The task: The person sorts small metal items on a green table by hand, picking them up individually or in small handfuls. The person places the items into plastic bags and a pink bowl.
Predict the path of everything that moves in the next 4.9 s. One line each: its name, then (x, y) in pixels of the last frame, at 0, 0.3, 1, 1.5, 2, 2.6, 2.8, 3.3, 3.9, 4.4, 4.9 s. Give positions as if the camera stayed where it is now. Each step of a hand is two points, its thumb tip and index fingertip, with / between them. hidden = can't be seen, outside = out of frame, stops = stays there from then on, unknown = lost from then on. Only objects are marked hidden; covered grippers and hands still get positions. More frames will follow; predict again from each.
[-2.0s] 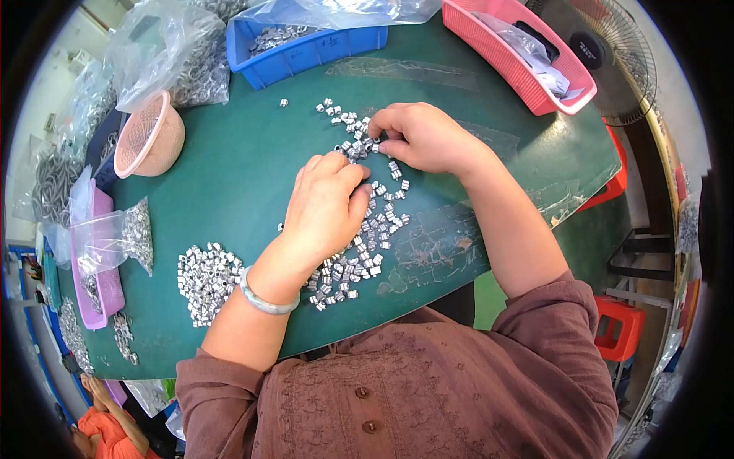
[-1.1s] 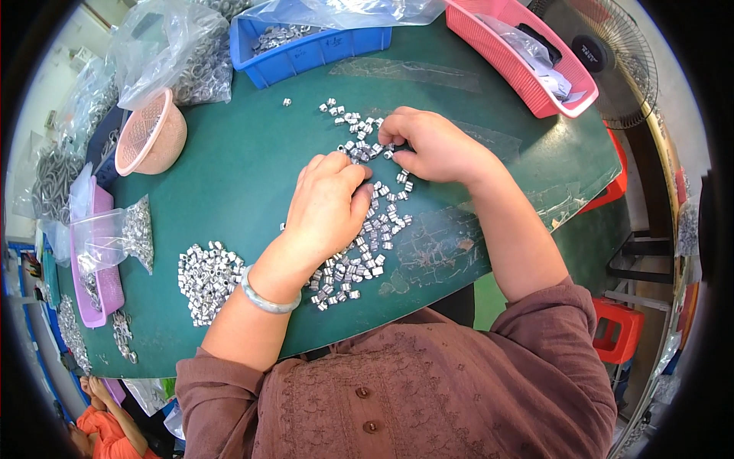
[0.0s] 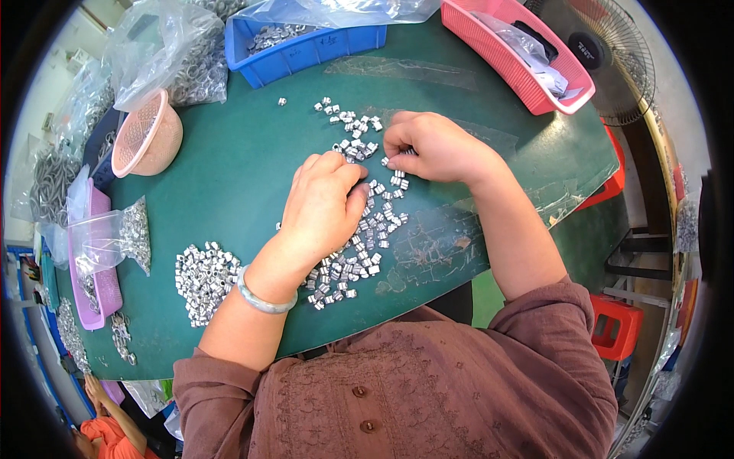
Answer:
small silver metal clip: hidden hidden hidden (367, 148) (358, 160) (363, 169) (363, 173) hidden hidden hidden hidden
right hand: (394, 161)/(391, 152) (381, 150)/(378, 137) (390, 165)/(380, 155) (376, 146)/(373, 144) (370, 160)/(367, 154) (373, 165)/(368, 160) (373, 171)/(368, 164) (373, 165)/(369, 161) (363, 163)/(368, 156) (367, 160)/(359, 154) (371, 158)/(368, 154)

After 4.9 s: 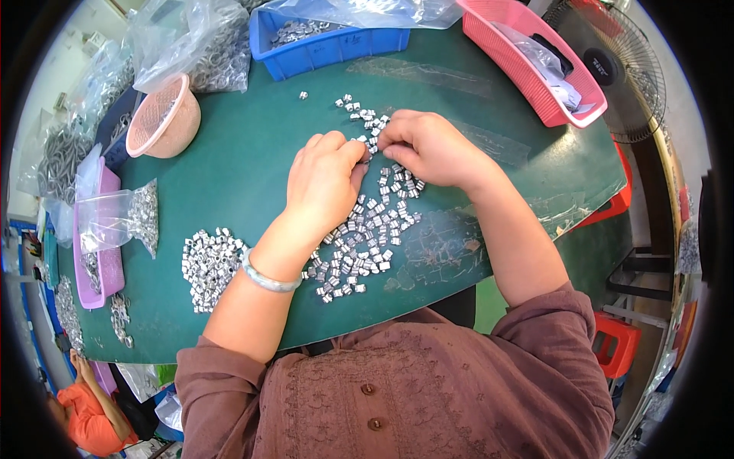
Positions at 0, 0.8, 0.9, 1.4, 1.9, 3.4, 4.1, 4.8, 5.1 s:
left hand: (360, 165)/(360, 156) (337, 169)/(346, 162) (336, 169)/(344, 163) (334, 168)/(343, 163) (314, 164)/(324, 157) (327, 174)/(335, 166) (333, 180)/(329, 167) (321, 177)/(330, 166) (316, 177)/(324, 164)
right hand: (388, 157)/(385, 153) (378, 155)/(368, 149) (378, 156)/(369, 150) (376, 158)/(377, 150) (379, 172)/(371, 169) (368, 171)/(369, 165) (372, 168)/(370, 160) (379, 166)/(371, 159) (380, 166)/(371, 160)

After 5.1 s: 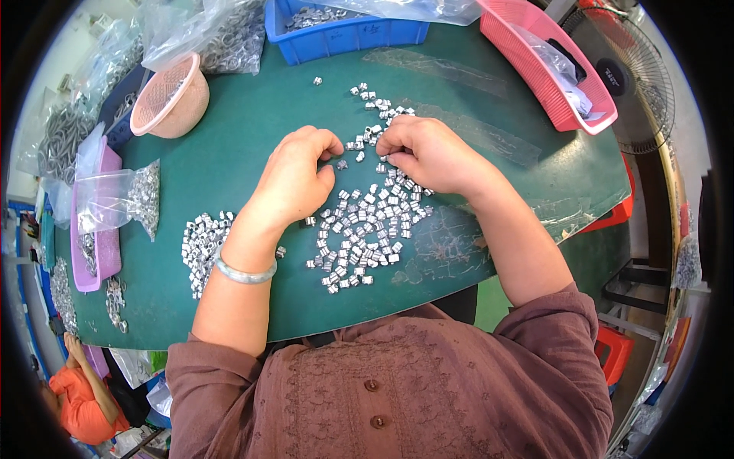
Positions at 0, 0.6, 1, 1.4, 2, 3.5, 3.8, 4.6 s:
small silver metal clip: hidden hidden hidden (352, 148) (345, 150) (338, 131) (340, 133) hidden
left hand: (328, 165)/(336, 151) (340, 168)/(345, 155) (344, 174)/(361, 167) (345, 154)/(343, 141) (342, 158)/(338, 149) (329, 129)/(345, 124) (328, 131)/(345, 127) (347, 164)/(352, 148)
right hand: (393, 158)/(385, 151) (391, 160)/(382, 153) (378, 142)/(373, 129) (371, 143)/(372, 136) (380, 154)/(380, 149) (386, 156)/(385, 150) (386, 154)/(384, 151) (389, 141)/(379, 137)

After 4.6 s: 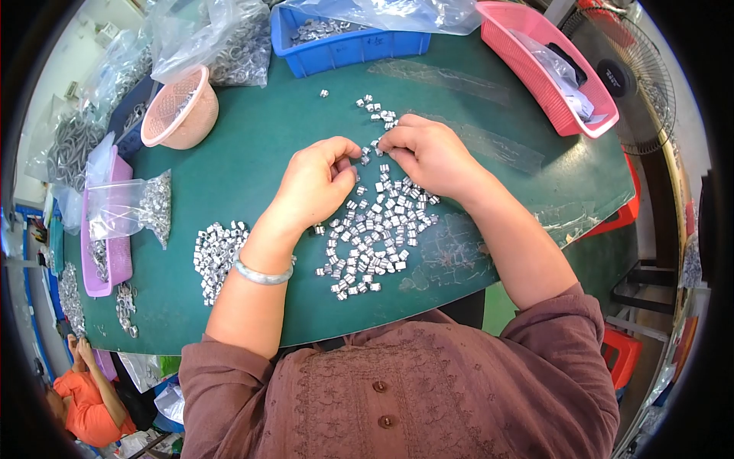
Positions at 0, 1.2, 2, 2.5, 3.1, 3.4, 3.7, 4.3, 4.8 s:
left hand: (354, 174)/(359, 159) (360, 166)/(350, 164) (369, 148)/(368, 132) (364, 159)/(369, 144) (365, 161)/(368, 149) (360, 157)/(369, 148) (358, 155)/(369, 147) (363, 158)/(362, 146) (366, 147)/(368, 138)
right hand: (395, 151)/(386, 147) (400, 154)/(395, 149) (405, 143)/(397, 139) (405, 158)/(397, 153) (401, 161)/(404, 154) (407, 160)/(400, 154) (411, 160)/(401, 159) (395, 141)/(388, 131) (393, 140)/(387, 130)

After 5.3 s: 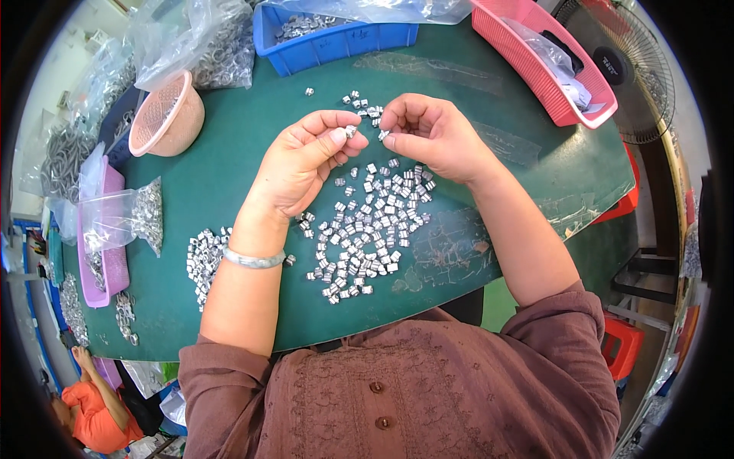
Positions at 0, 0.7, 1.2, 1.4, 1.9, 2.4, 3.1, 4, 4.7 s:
small silver metal clip: (384, 135) (388, 140) (403, 156) (406, 157) (406, 157) hidden hidden hidden hidden
left hand: (342, 132)/(355, 120) (336, 128)/(355, 119) (349, 146)/(358, 145) (350, 149)/(360, 144) (372, 154)/(371, 144) (369, 158)/(360, 155) (371, 157)/(370, 144) (375, 135)/(389, 126) (379, 136)/(383, 125)
right hand: (386, 138)/(383, 130) (396, 144)/(383, 138) (412, 156)/(397, 151) (395, 143)/(389, 136) (398, 132)/(389, 123) (397, 138)/(395, 132) (411, 114)/(398, 110) (417, 130)/(398, 120) (419, 131)/(405, 124)

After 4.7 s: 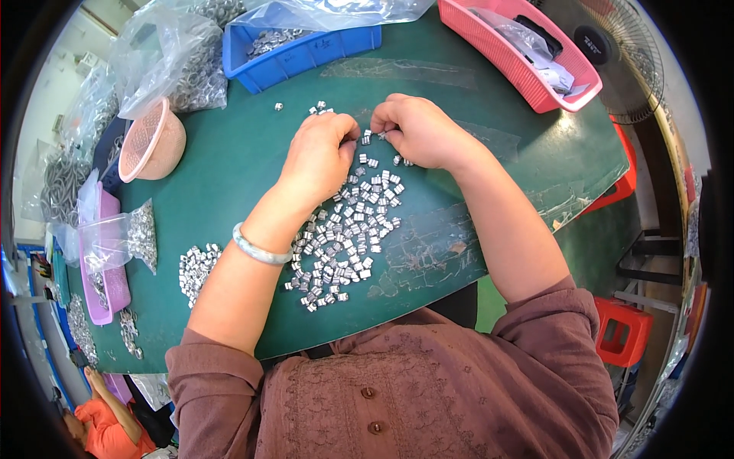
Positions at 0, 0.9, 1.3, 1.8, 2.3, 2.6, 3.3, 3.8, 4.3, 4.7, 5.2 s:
small silver metal clip: hidden hidden hidden hidden hidden hidden hidden (349, 122) (363, 134) (371, 147) hidden
left hand: (350, 143)/(352, 132) (339, 145)/(346, 129) (363, 138)/(354, 133) (345, 148)/(352, 134) (326, 150)/(341, 142) (324, 140)/(337, 129) (338, 139)/(340, 129) (330, 132)/(336, 117) (334, 145)/(333, 137) (323, 132)/(321, 119) (322, 133)/(318, 125)
right hand: (391, 134)/(376, 128) (385, 127)/(372, 121) (380, 127)/(364, 124) (381, 126)/(366, 123) (375, 139)/(361, 135) (365, 130)/(352, 120) (374, 137)/(363, 128) (363, 128)/(351, 116) (366, 134)/(362, 129) (368, 131)/(358, 127) (355, 117)/(345, 116)

